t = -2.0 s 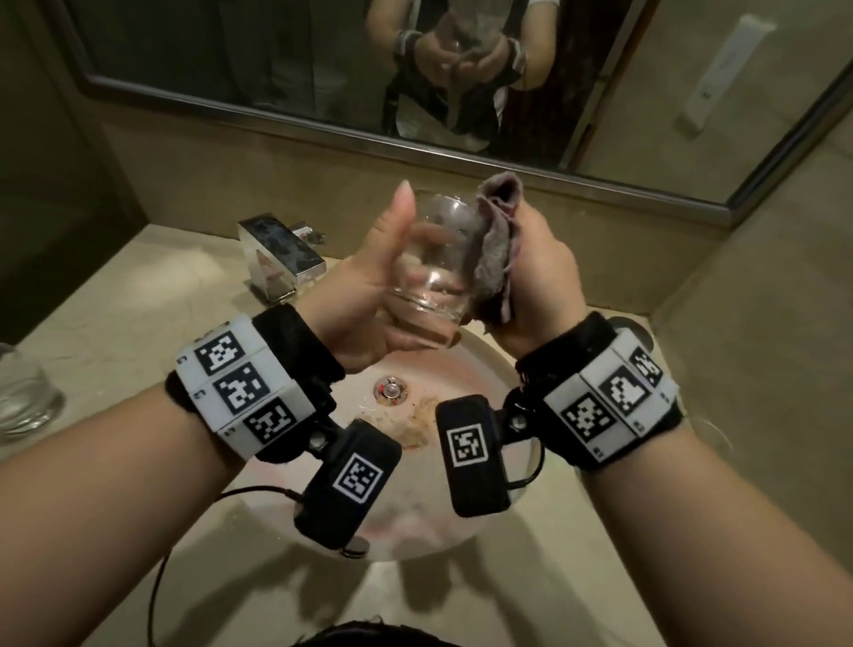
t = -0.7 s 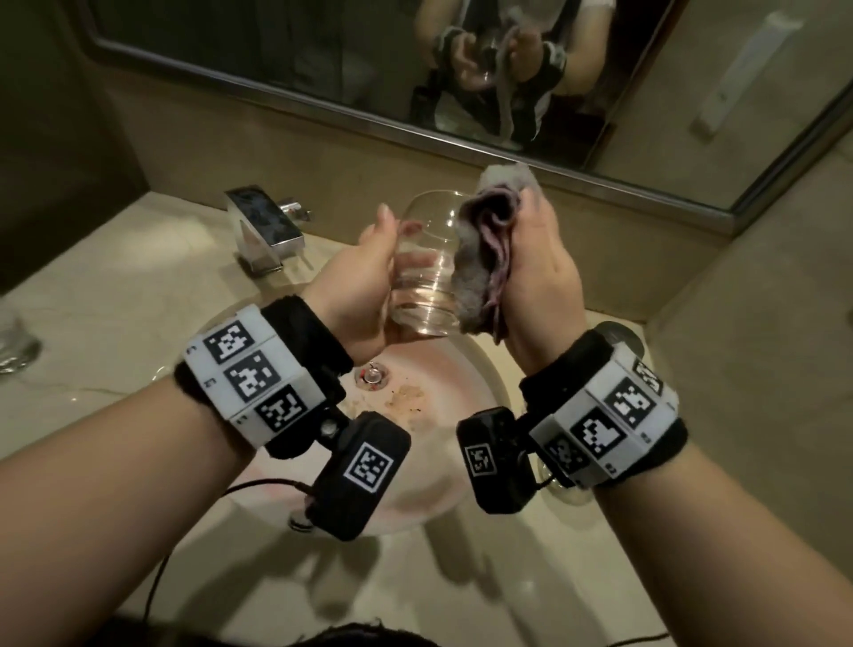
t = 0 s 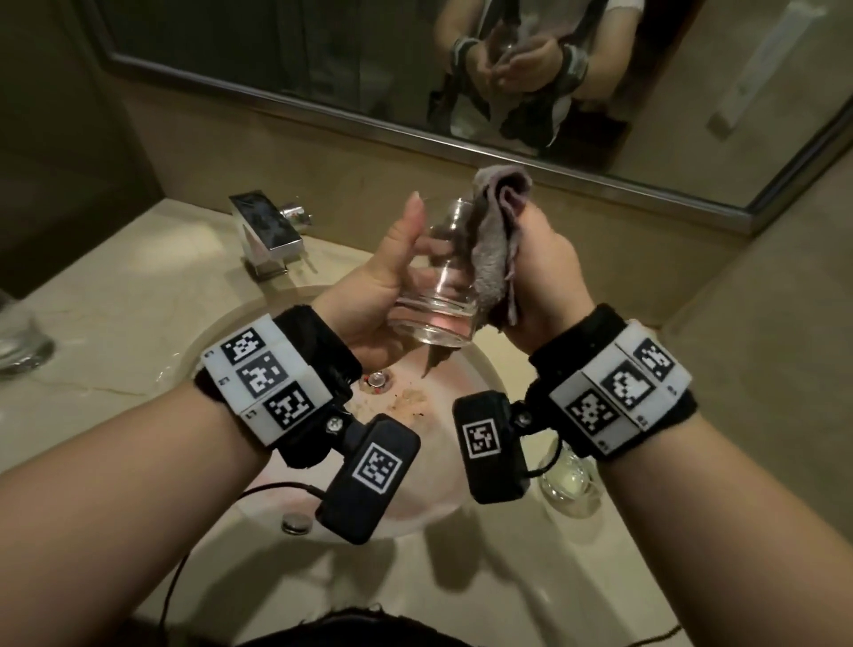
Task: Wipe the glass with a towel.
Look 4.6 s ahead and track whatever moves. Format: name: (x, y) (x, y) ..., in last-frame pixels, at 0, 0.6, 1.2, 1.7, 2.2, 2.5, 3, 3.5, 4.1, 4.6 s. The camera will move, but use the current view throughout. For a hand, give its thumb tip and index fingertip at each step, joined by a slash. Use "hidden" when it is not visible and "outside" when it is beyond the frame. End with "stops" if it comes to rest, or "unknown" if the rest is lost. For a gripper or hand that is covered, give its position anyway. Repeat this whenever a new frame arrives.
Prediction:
clear drinking glass: (439, 273) (444, 264) (457, 291) (442, 279) (453, 287) (463, 293) (433, 265) (453, 264) (454, 308) (370, 299)
gray and purple towel: (497, 245) (505, 237) (501, 257) (491, 261) (437, 291) (513, 271) (498, 264) (492, 273) (505, 318) (414, 304)
left hand: (426, 203)/(464, 259) (430, 199)/(470, 257) (467, 216)/(487, 255) (425, 216)/(450, 262) (433, 213)/(497, 247) (457, 225)/(505, 286) (402, 210)/(449, 262) (467, 226)/(501, 265) (443, 310)/(451, 288) (323, 248)/(372, 294)
right hand: (492, 187)/(453, 214) (542, 189)/(527, 168) (517, 207)/(473, 208) (519, 211)/(497, 197) (460, 253)/(454, 191) (510, 241)/(469, 258) (536, 221)/(507, 208) (517, 228)/(513, 168) (504, 285)/(525, 257) (401, 340)/(412, 266)

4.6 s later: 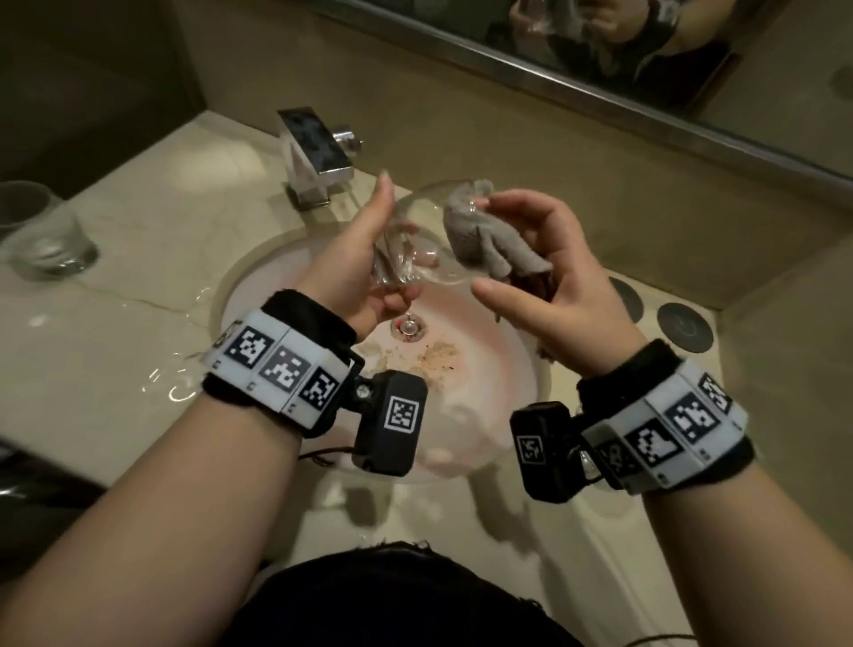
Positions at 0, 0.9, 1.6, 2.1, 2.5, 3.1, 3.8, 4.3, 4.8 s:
clear drinking glass: (432, 236) (408, 251) (411, 233) (415, 246) (447, 255) (478, 259) (480, 251) (465, 250) (493, 228)
gray and purple towel: (489, 244) (395, 276) (404, 247) (422, 264) (447, 273) (483, 286) (483, 267) (472, 270) (497, 234)
left hand: (389, 171)/(433, 231) (380, 193)/(418, 244) (357, 147)/(403, 215) (333, 163)/(434, 249) (386, 189)/(407, 214) (470, 217)/(457, 186) (448, 198)/(442, 224) (420, 173)/(473, 266) (448, 168)/(453, 183)
right hand: (470, 283)/(492, 200) (382, 332)/(360, 242) (350, 293)/(373, 223) (399, 302)/(409, 253) (399, 321)/(420, 257) (468, 234)/(451, 248) (441, 286)/(453, 250) (446, 300)/(462, 238) (459, 261)/(474, 219)

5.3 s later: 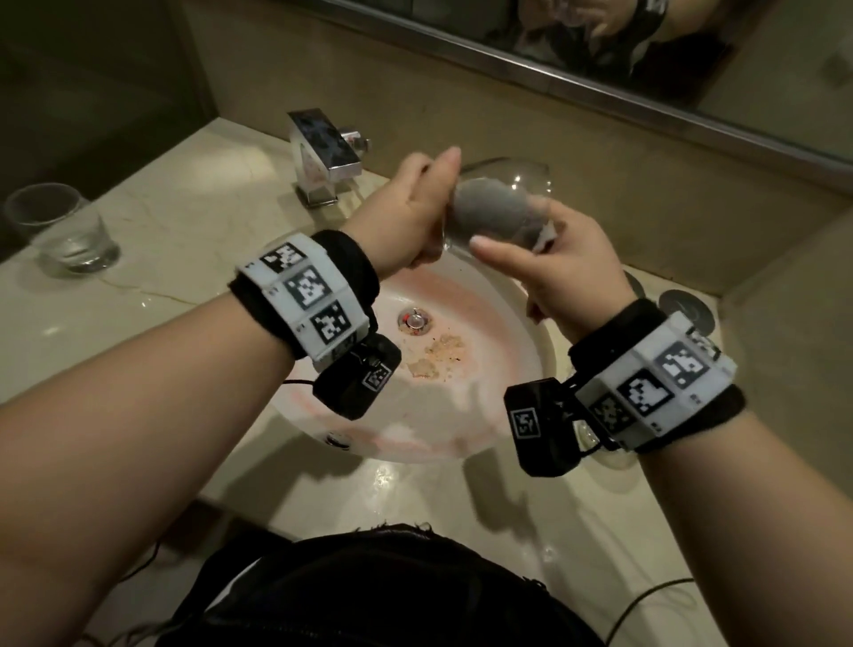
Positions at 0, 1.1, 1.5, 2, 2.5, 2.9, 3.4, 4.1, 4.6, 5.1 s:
clear drinking glass: (494, 207) (499, 196) (475, 218) (481, 232) (489, 204) (494, 206) (511, 201) (510, 200) (486, 207) (487, 221)
gray and purple towel: (498, 215) (504, 215) (471, 240) (481, 245) (501, 205) (515, 214) (529, 209) (530, 210) (502, 216) (505, 207)
left hand: (459, 151)/(454, 190) (441, 126)/(474, 166) (449, 136)/(466, 219) (459, 167)/(458, 214) (451, 130)/(458, 170) (450, 120)/(487, 200) (486, 163)/(469, 144) (492, 174)/(491, 145) (456, 137)/(471, 208) (497, 276)/(483, 163)
right hand: (462, 239)/(474, 199) (479, 240)/(484, 201) (457, 261)/(451, 213) (472, 298)/(446, 249) (467, 222)/(453, 206) (464, 236)/(475, 200) (496, 215)/(496, 210) (509, 215)/(504, 203) (466, 251)/(464, 211) (491, 173)/(487, 184)

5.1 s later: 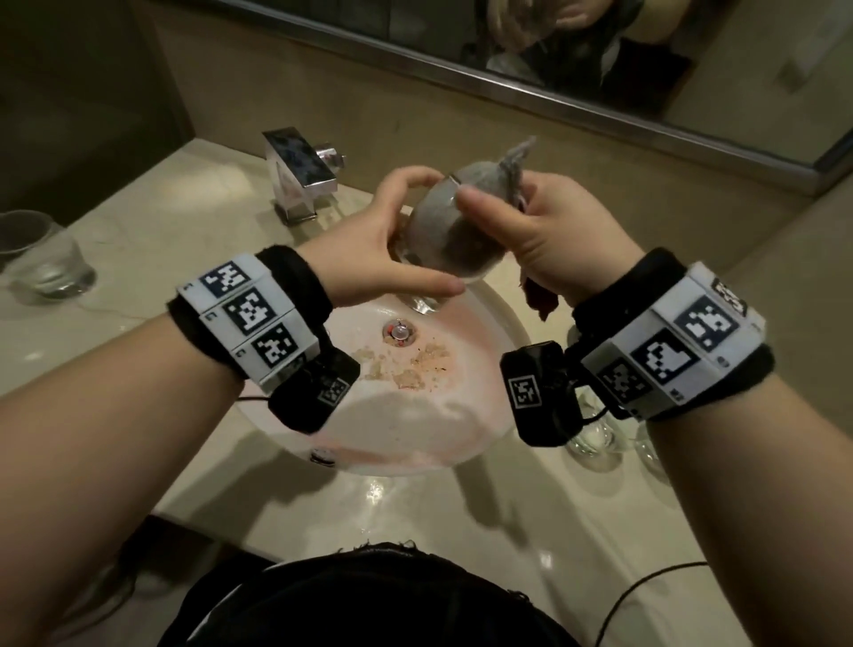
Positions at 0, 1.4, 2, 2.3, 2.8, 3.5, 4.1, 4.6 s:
clear drinking glass: (453, 235) (443, 186) (437, 188) (423, 193) (427, 183) (412, 255) (408, 222) (382, 209)
gray and purple towel: (468, 221) (489, 204) (480, 186) (445, 189) (466, 193) (450, 236) (457, 203) (419, 173)
left hand: (463, 289)/(448, 179) (439, 122)/(442, 169) (401, 131)/(472, 184) (392, 122)/(467, 166) (453, 96)/(498, 174) (364, 199)/(426, 238) (373, 167)/(433, 219) (346, 120)/(415, 184)
right hand: (451, 190)/(449, 201) (481, 213)/(494, 172) (473, 192)/(503, 136) (451, 221)/(465, 141) (471, 206)/(485, 144) (461, 250)/(462, 179) (450, 213)/(455, 159) (418, 184)/(434, 116)

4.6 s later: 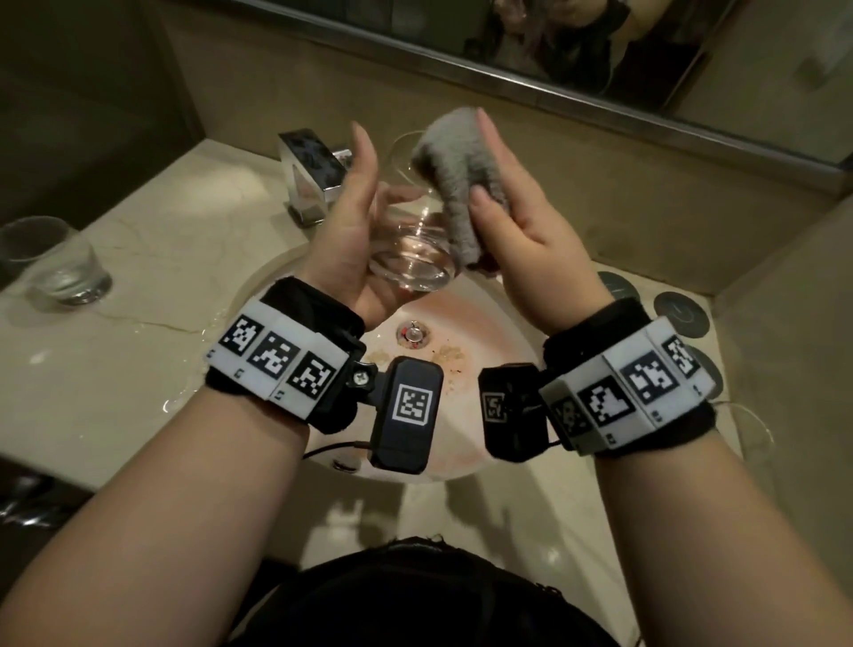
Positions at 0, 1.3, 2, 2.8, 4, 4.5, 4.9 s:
clear drinking glass: (414, 216) (462, 187) (447, 164) (437, 181) (488, 184) (480, 186) (469, 219)
gray and purple towel: (457, 180) (510, 145) (496, 165) (472, 177) (499, 267) (494, 269) (569, 138)
left hand: (384, 127)/(445, 189) (478, 89)/(480, 158) (464, 78)/(511, 140) (479, 111)/(486, 179) (536, 174)/(492, 130) (508, 249)/(468, 138) (482, 243)/(484, 162)
right hand: (460, 193)/(471, 121) (515, 147)/(522, 84) (511, 185)/(520, 105) (489, 197)/(497, 119) (515, 221)/(462, 206) (508, 226)/(467, 224) (559, 163)/(605, 100)

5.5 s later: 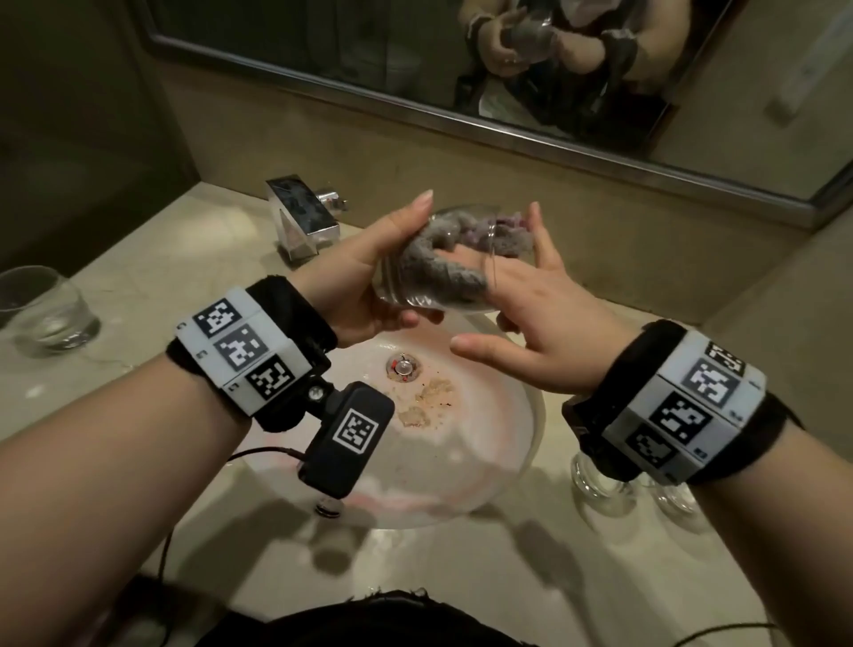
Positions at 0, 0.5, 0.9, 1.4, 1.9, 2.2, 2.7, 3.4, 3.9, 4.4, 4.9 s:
clear drinking glass: (453, 259) (472, 265) (400, 243) (314, 236) (192, 254) (302, 334) (564, 497) (629, 561) (620, 559) (620, 563) hidden
gray and purple towel: (456, 259) (480, 270) (548, 252) (358, 254) (257, 267) (283, 345) (446, 422) (545, 476) (554, 489) (550, 498) (399, 400)
left hand: (435, 206)/(471, 257) (473, 219)/(442, 225) (369, 186)/(407, 241) (262, 185)/(332, 220) (192, 201)/(286, 244) (295, 306)/(290, 304) (450, 397)/(438, 385) (543, 464)/(540, 462) (547, 474)/(549, 475) (544, 473)/(546, 476) (388, 378)/(363, 368)
right hand: (446, 329)/(423, 257) (475, 277)/(441, 252) (537, 238)/(526, 223) (381, 161)/(353, 194) (165, 307)/(272, 214) (272, 360)/(384, 287) (523, 520)/(596, 448) (593, 585)/(642, 502) (583, 582)/(634, 503) (625, 569)/(705, 483) (390, 398)/(402, 365)

